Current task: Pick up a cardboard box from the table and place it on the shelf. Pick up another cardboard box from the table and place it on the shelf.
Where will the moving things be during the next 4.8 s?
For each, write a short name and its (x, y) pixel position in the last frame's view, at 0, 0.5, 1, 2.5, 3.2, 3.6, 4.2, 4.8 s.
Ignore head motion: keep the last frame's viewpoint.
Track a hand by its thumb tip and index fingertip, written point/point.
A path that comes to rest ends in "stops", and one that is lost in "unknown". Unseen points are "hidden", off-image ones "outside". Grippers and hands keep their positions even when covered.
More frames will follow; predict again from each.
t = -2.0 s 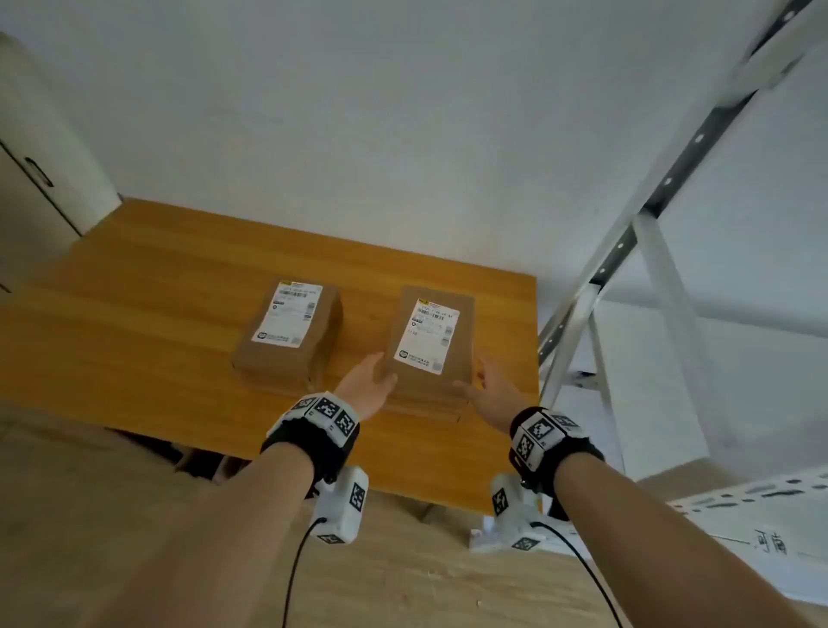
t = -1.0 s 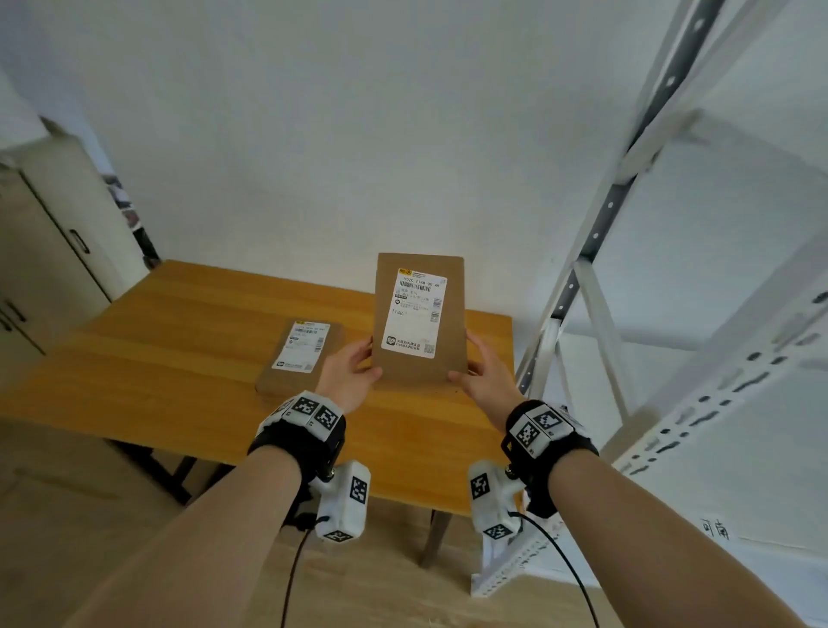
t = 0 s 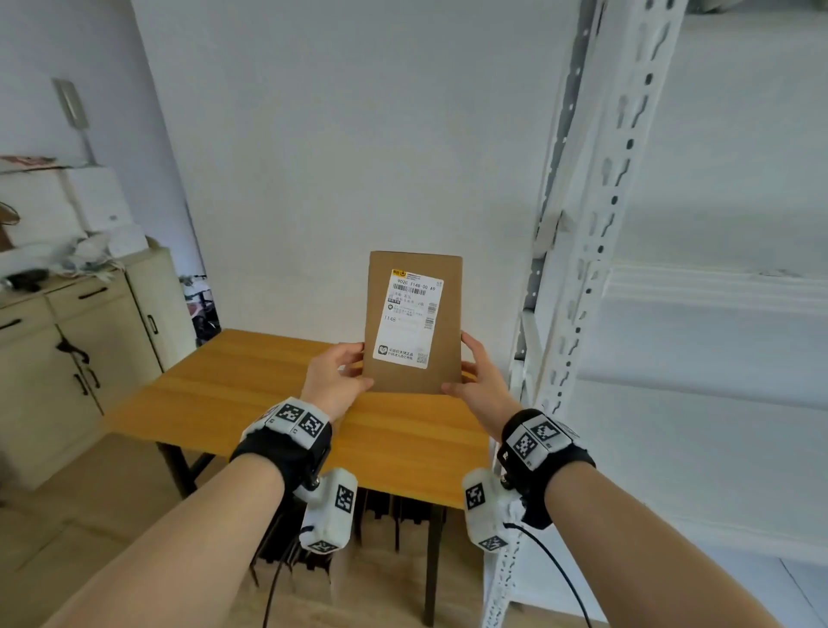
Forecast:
brown cardboard box with white label: (413, 322) (540, 412) outside (725, 216) (727, 219) (726, 211) stops
left hand: (373, 385)/(364, 348) (511, 536)/(484, 465) outside/(809, 446) (748, 167)/(735, 180) (739, 195)/(711, 174) (780, 285)/(761, 258) (747, 491)/(707, 440) (516, 559)/(497, 511)
right hand: (443, 390)/(457, 333) (616, 552)/(626, 444) outside outside/(824, 191) outside outside outside (629, 562)/(603, 525)

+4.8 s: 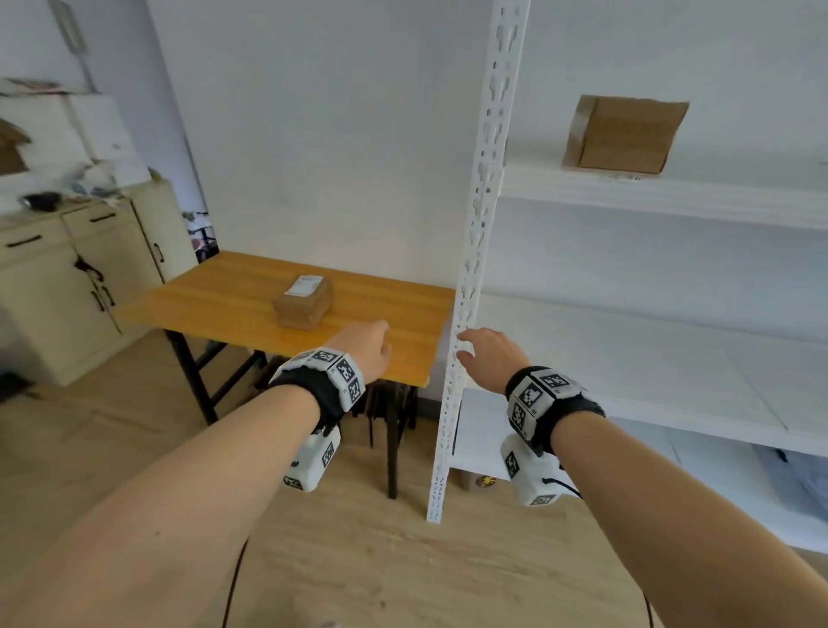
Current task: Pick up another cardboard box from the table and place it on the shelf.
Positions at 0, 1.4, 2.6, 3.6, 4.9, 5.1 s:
brown cardboard box with white label: (303, 300) (303, 300) (309, 243) (324, 189) (546, 321) (562, 317)
left hand: (391, 342)/(388, 324) (273, 292)/(271, 291) (281, 260)/(280, 253) (290, 213)/(288, 195) (512, 347)/(504, 322) (533, 336)/(525, 318)
right hand: (463, 348)/(459, 337) (307, 294)/(320, 291) (310, 262)/(327, 246) (331, 217)/(345, 191) (575, 359)/(586, 333) (590, 347)/(597, 327)

